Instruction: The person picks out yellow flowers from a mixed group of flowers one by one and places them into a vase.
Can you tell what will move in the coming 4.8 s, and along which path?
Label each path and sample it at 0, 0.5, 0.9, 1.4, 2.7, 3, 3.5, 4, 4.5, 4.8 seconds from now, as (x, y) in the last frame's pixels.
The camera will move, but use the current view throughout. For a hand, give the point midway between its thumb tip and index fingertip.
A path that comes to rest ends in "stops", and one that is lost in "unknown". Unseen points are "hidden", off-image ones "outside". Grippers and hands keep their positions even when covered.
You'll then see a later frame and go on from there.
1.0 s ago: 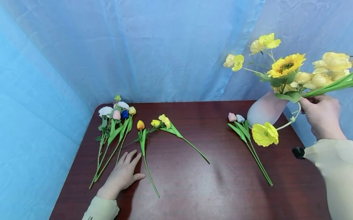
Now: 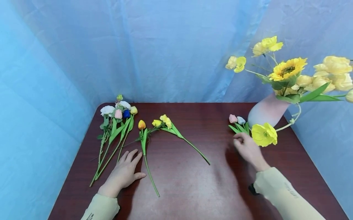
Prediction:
bright yellow tulip: (181, 137) (181, 137) (183, 136) (202, 138) (213, 125) (211, 123) (214, 124) (212, 127) (214, 128) (216, 130)
yellow carnation: (138, 139) (138, 139) (138, 139) (138, 139) (138, 139) (138, 139) (138, 139) (138, 139) (159, 128) (148, 121)
left hand: (145, 162) (145, 163) (145, 163) (145, 163) (149, 162) (152, 161) (152, 161) (153, 135) (154, 132) (147, 126)
right hand: (231, 139) (193, 144) (194, 143) (213, 146) (219, 128) (218, 125) (217, 125) (215, 128) (216, 130) (218, 131)

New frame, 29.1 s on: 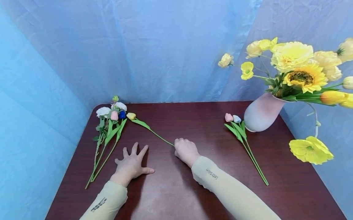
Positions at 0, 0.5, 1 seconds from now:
small pale yellow tulip: (153, 131) (166, 129) (176, 134)
right hand: (181, 149) (191, 147) (205, 150)

